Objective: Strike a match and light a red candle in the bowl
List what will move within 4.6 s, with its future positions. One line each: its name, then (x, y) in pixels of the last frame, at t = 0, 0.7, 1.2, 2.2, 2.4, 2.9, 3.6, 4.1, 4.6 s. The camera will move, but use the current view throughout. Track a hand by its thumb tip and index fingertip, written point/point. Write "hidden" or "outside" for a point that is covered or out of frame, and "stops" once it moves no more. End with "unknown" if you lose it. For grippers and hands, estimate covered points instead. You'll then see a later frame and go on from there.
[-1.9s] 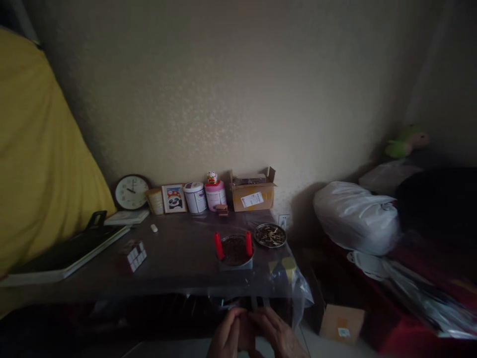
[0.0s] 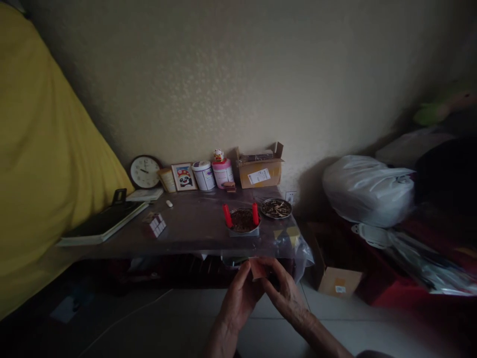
small reddish-brown matchbox: (258, 268) (260, 267) (257, 269) (261, 292) (261, 292) (261, 293) (261, 290) (256, 283) (259, 288)
left hand: (249, 264)/(260, 259) (249, 263)/(259, 258) (249, 264)/(257, 257) (261, 274)/(270, 282) (262, 275)/(270, 282) (262, 276)/(271, 284) (260, 276)/(265, 269) (252, 271)/(259, 262) (256, 274)/(262, 264)
right hand: (265, 279)/(259, 262) (264, 277)/(259, 261) (262, 280)/(258, 259) (271, 278)/(269, 285) (272, 278)/(270, 286) (271, 281)/(271, 288) (276, 277)/(272, 280) (275, 267)/(271, 269) (274, 274)/(267, 278)

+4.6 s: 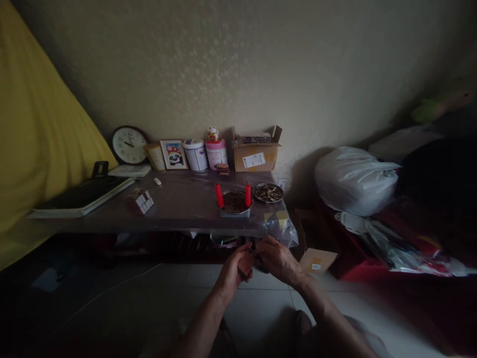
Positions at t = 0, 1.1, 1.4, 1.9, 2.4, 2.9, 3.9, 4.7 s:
small reddish-brown matchbox: (246, 264) (245, 262) (246, 261) (245, 260) (243, 257) (240, 255) (245, 246) (247, 246)
left hand: (245, 251)/(250, 243) (244, 250)/(250, 242) (244, 249)/(250, 241) (244, 249)/(250, 241) (241, 247)/(246, 238) (236, 245)/(239, 236) (238, 242)/(243, 235) (241, 244)/(244, 240)
right hand: (262, 252)/(254, 255) (259, 248)/(259, 253) (259, 248)/(259, 253) (259, 247)/(259, 252) (265, 239)/(266, 241) (243, 267)/(244, 242) (254, 250)/(251, 240) (269, 235)/(268, 231)

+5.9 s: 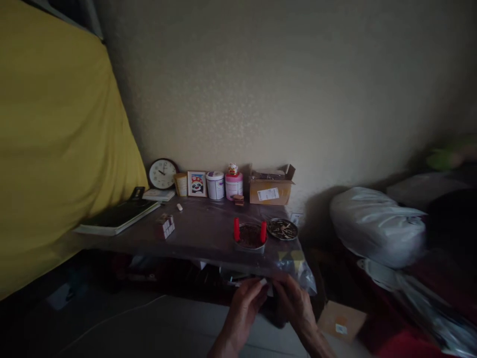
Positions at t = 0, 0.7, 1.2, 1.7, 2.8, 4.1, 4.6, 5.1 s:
small reddish-brown matchbox: (266, 288) (264, 283) (255, 276) (250, 273) (246, 272) stops
wooden matchstick: hidden (279, 274) (291, 261) (304, 258) (279, 242) (271, 224) stops
left hand: (261, 283)/(263, 279) (257, 277)/(259, 274) (249, 274)/(254, 269) (245, 272)/(249, 267) (243, 270)/(247, 266) stops
right hand: (276, 283)/(272, 280) (284, 278)/(277, 273) (299, 263)/(295, 263) (312, 261)/(307, 262) (286, 245)/(284, 243) (278, 225)/(277, 225) stops

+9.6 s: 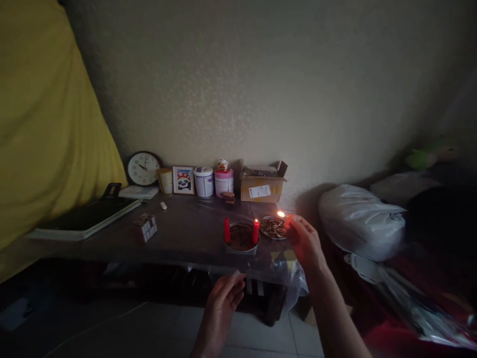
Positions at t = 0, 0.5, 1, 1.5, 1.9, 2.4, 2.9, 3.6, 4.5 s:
small reddish-brown matchbox: (238, 278) (238, 279) (241, 280) (241, 281) (249, 292) stops
wooden matchstick: (283, 216) (291, 237) (274, 229) (275, 225) hidden hidden hidden hidden hidden
left hand: (233, 277)/(238, 275) (233, 277)/(238, 276) (235, 276)/(240, 277) (235, 277)/(238, 280) (249, 287)/(247, 287) (251, 292)/(248, 286) (250, 292)/(248, 285) (251, 295)/(248, 285) (248, 292)/(245, 286)
right hand: (289, 221)/(286, 224) (296, 235)/(295, 237) (277, 230)/(276, 230) (277, 227)/(274, 226) (258, 284)/(254, 284) (254, 296)/(253, 292) (254, 298)/(252, 295) (259, 292)/(256, 288) (288, 228)/(287, 230)

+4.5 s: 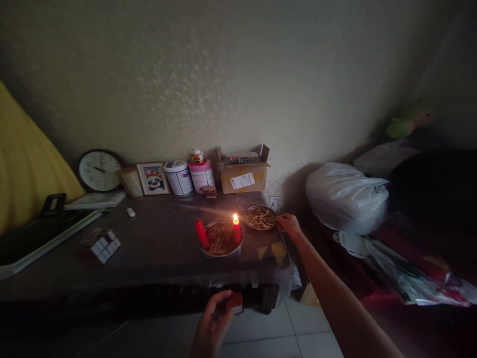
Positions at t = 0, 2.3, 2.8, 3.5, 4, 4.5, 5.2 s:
small reddish-brown matchbox: (235, 302) hidden hidden (241, 313) (243, 319) (243, 319) (238, 319)

